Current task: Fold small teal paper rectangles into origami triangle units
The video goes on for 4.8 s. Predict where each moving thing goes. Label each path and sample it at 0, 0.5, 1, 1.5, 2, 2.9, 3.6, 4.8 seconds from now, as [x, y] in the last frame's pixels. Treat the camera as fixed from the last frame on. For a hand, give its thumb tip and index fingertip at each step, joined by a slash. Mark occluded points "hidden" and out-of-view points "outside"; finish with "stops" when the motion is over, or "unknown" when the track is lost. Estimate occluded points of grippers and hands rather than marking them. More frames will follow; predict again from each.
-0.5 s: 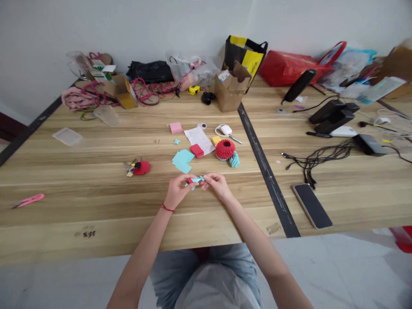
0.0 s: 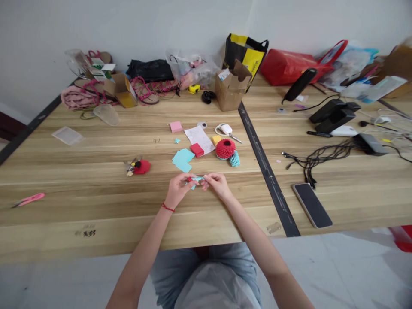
teal origami triangle unit: [198, 179] [198, 178] [198, 179] [198, 179] [198, 180] [198, 180] [197, 178] [207, 169]
red origami triangle unit: [190, 179] [190, 179] [190, 181] [192, 180] [191, 179] [192, 180] [191, 177] [202, 170]

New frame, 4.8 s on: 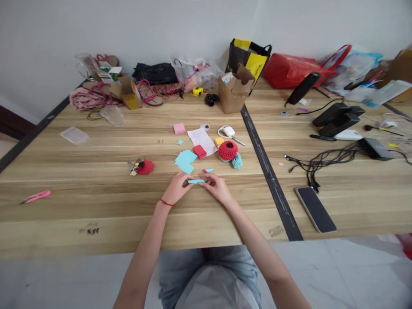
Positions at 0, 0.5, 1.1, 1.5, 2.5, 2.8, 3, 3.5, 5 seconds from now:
right hand: [201, 183]/[200, 178] [200, 183]/[199, 179] [200, 182]/[200, 182] [200, 183]/[200, 182] [199, 184]/[199, 183] [199, 184]/[200, 183] [199, 184]/[200, 183] [199, 183]/[201, 183] [198, 187]/[199, 190]

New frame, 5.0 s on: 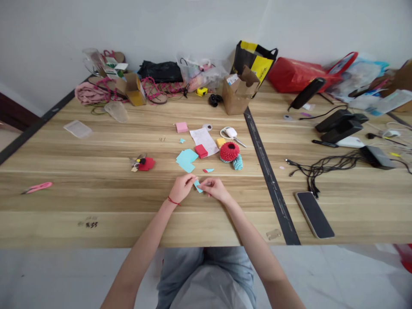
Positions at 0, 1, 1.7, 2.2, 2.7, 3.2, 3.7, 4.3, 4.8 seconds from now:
left hand: [197, 178]/[197, 183] [197, 177]/[199, 180] [204, 185]/[203, 180] [199, 180]/[199, 178] stops
right hand: [197, 187]/[199, 189] [200, 186]/[196, 184] [202, 183]/[201, 184] [201, 182]/[202, 180] stops

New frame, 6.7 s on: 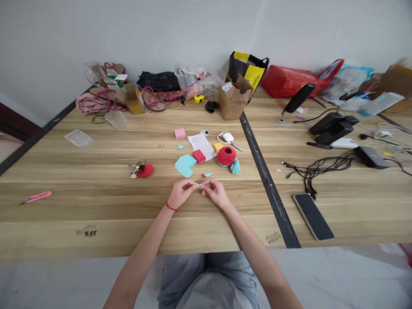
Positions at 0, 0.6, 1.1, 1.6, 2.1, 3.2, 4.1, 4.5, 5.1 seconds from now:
right hand: [200, 186]/[202, 188] [202, 183]/[202, 181] [204, 184]/[201, 179] [201, 187]/[200, 180] [201, 185]/[201, 183] stops

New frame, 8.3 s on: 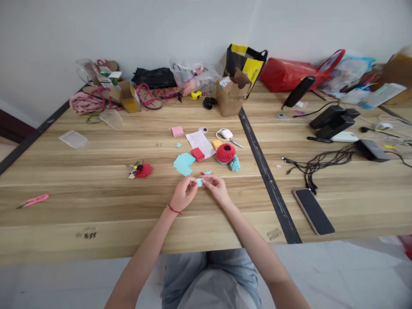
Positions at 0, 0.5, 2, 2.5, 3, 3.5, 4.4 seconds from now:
right hand: [202, 181]/[201, 179] [198, 189]/[196, 184] [202, 181]/[202, 180] [202, 181]/[203, 180] [201, 181]/[203, 181] stops

